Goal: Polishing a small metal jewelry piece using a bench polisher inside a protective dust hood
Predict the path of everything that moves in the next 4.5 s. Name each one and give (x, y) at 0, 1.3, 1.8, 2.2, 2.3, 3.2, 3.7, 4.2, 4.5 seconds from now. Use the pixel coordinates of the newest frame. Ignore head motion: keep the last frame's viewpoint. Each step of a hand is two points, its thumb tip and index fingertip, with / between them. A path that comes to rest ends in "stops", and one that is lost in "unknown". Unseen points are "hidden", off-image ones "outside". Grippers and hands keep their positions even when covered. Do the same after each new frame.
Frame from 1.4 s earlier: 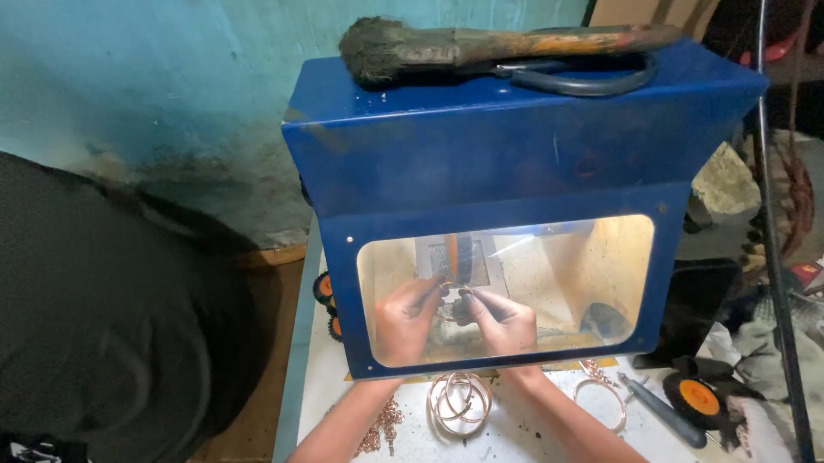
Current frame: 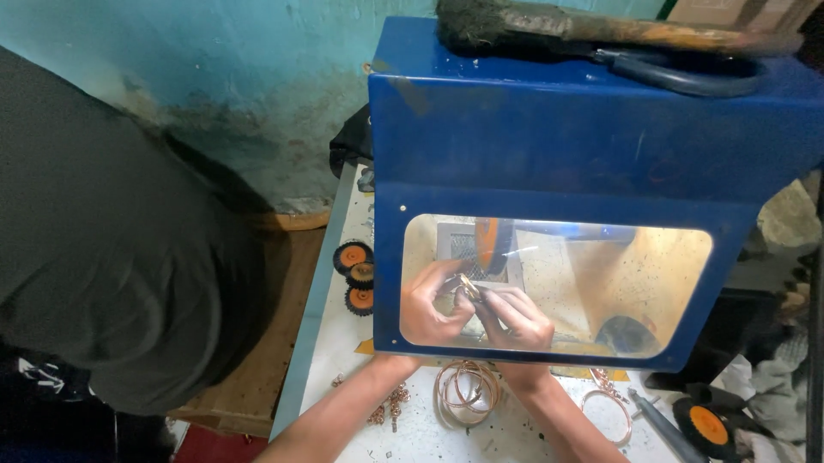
rose-gold bangle: (466, 293) (479, 288) (483, 288) (483, 288) (485, 289) (470, 279) (470, 279) (473, 294) (469, 294)
left hand: (461, 292)/(469, 262) (470, 273)/(479, 264) (474, 276)/(479, 267) (475, 288)/(477, 284) (479, 296)/(478, 291) (489, 298)/(468, 255) (493, 304)/(463, 258) (467, 286)/(470, 277) (464, 285)/(469, 279)
right hand: (475, 302)/(475, 292) (490, 282)/(490, 272) (493, 286)/(491, 276) (501, 288)/(500, 276) (501, 287)/(504, 273) (485, 286)/(474, 279) (483, 288)/(479, 279) (494, 301)/(480, 298) (489, 305)/(475, 299)

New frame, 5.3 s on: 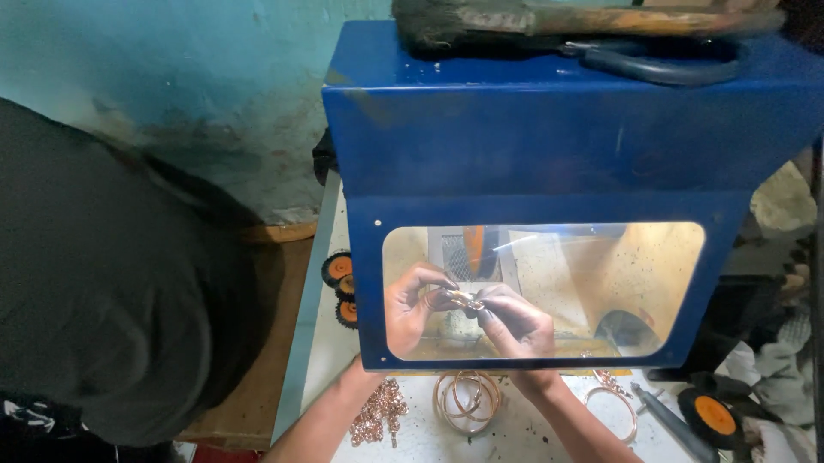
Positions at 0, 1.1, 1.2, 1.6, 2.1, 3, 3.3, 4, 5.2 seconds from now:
left hand: (442, 291)/(454, 285) (477, 300)/(470, 280) (476, 297)/(470, 278) (456, 288)/(460, 276) (456, 290)/(461, 281) (460, 297)/(461, 287) (462, 300)/(463, 288) (464, 278)/(467, 269) (461, 279)/(458, 259)
right hand: (478, 312)/(466, 306) (477, 286)/(471, 279) (481, 289)/(473, 281) (486, 300)/(470, 301) (479, 306)/(467, 303) (477, 312)/(480, 294) (476, 310)/(473, 291) (482, 293)/(476, 284) (479, 288)/(476, 279)

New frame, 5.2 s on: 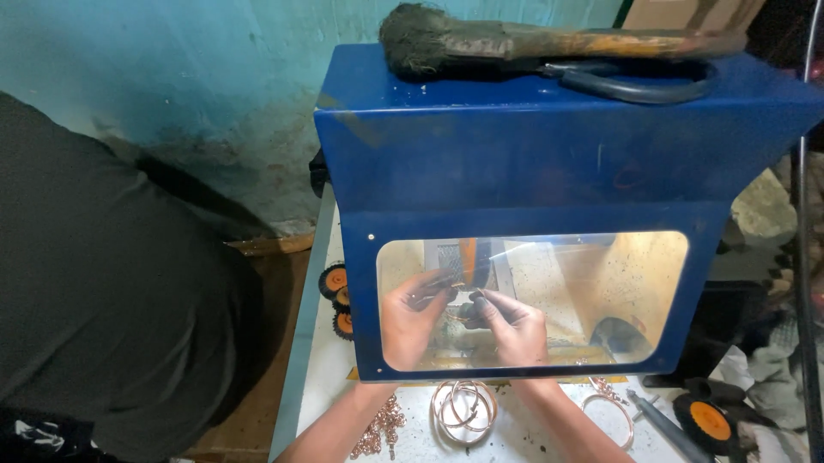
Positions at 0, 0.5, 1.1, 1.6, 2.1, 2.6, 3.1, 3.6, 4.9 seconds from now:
rose-gold bangle: (461, 300) (463, 300) (468, 314) (470, 313) (471, 310) (472, 308) (467, 312) (468, 313) (590, 413)
left hand: (454, 290)/(452, 270) (452, 294)/(449, 265) (466, 292)/(448, 275) (468, 295)/(457, 286) (473, 295)/(459, 290) (464, 295)/(455, 287) (464, 304)/(459, 289) (464, 309)/(461, 292) (447, 308)/(451, 299)
right hand: (473, 298)/(470, 289) (473, 306)/(474, 289) (465, 330)/(457, 321) (461, 336)/(458, 311) (465, 327)/(456, 308) (469, 319)/(459, 320) (455, 334)/(451, 309) (451, 339)/(449, 314) (585, 425)/(578, 394)

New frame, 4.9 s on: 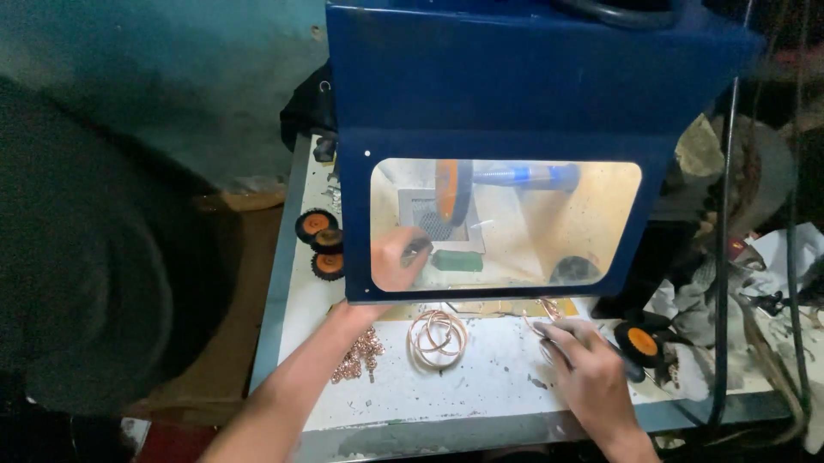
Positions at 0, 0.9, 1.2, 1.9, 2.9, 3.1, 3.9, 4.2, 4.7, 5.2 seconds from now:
rose-gold bangle: (551, 338) (569, 342) stops
rose-gold bangle: (435, 337) (433, 341) (441, 334) (441, 255) (431, 250) (435, 246) stops
left hand: (427, 247)/(430, 239) (427, 252)/(435, 245) (431, 259)/(438, 251) (436, 246)/(443, 236) (436, 250)/(435, 234) (442, 251)/(437, 231) (454, 242)/(450, 229) (456, 242)/(453, 230) (452, 242)/(449, 229) (448, 241)/(446, 229)
right hand: (546, 348)/(542, 321) (433, 343)/(453, 341) (436, 331)/(440, 335) (438, 256)/(443, 241) (440, 255)/(437, 256) (445, 248)/(436, 250) (454, 238)/(446, 237) stops

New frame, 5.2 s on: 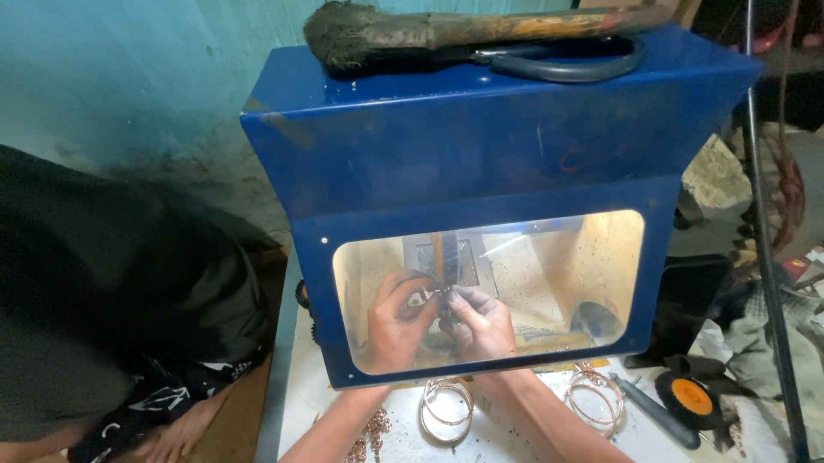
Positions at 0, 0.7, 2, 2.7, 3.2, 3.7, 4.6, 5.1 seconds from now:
left hand: (441, 298)/(438, 285) (440, 314)/(436, 299) (442, 322)/(432, 307) (446, 301)/(437, 291) (435, 311)/(432, 293) (425, 314)/(426, 301) (427, 278)/(425, 274) (406, 281)/(415, 274)
right hand: (447, 295)/(445, 291) (448, 308)/(444, 304) (442, 316)/(439, 310) (455, 291)/(452, 280) (454, 298)/(446, 290) (449, 312)/(446, 298) (457, 288)/(446, 289) (440, 298)/(429, 288)

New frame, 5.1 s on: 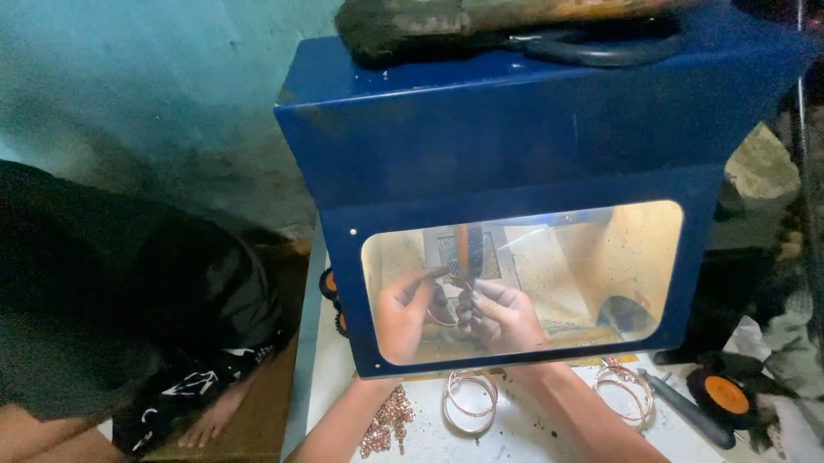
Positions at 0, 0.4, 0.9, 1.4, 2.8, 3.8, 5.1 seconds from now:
left hand: (431, 275)/(439, 268) (424, 295)/(448, 277) (455, 277)/(461, 272) (439, 275)/(445, 271) (443, 277)/(459, 268) (448, 283)/(450, 270) (451, 292)/(449, 261)
right hand: (465, 293)/(453, 282) (466, 300)/(459, 288) (487, 284)/(476, 274) (475, 290)/(463, 279) (478, 289)/(466, 282) (474, 281)/(469, 288) (475, 299)/(465, 287)

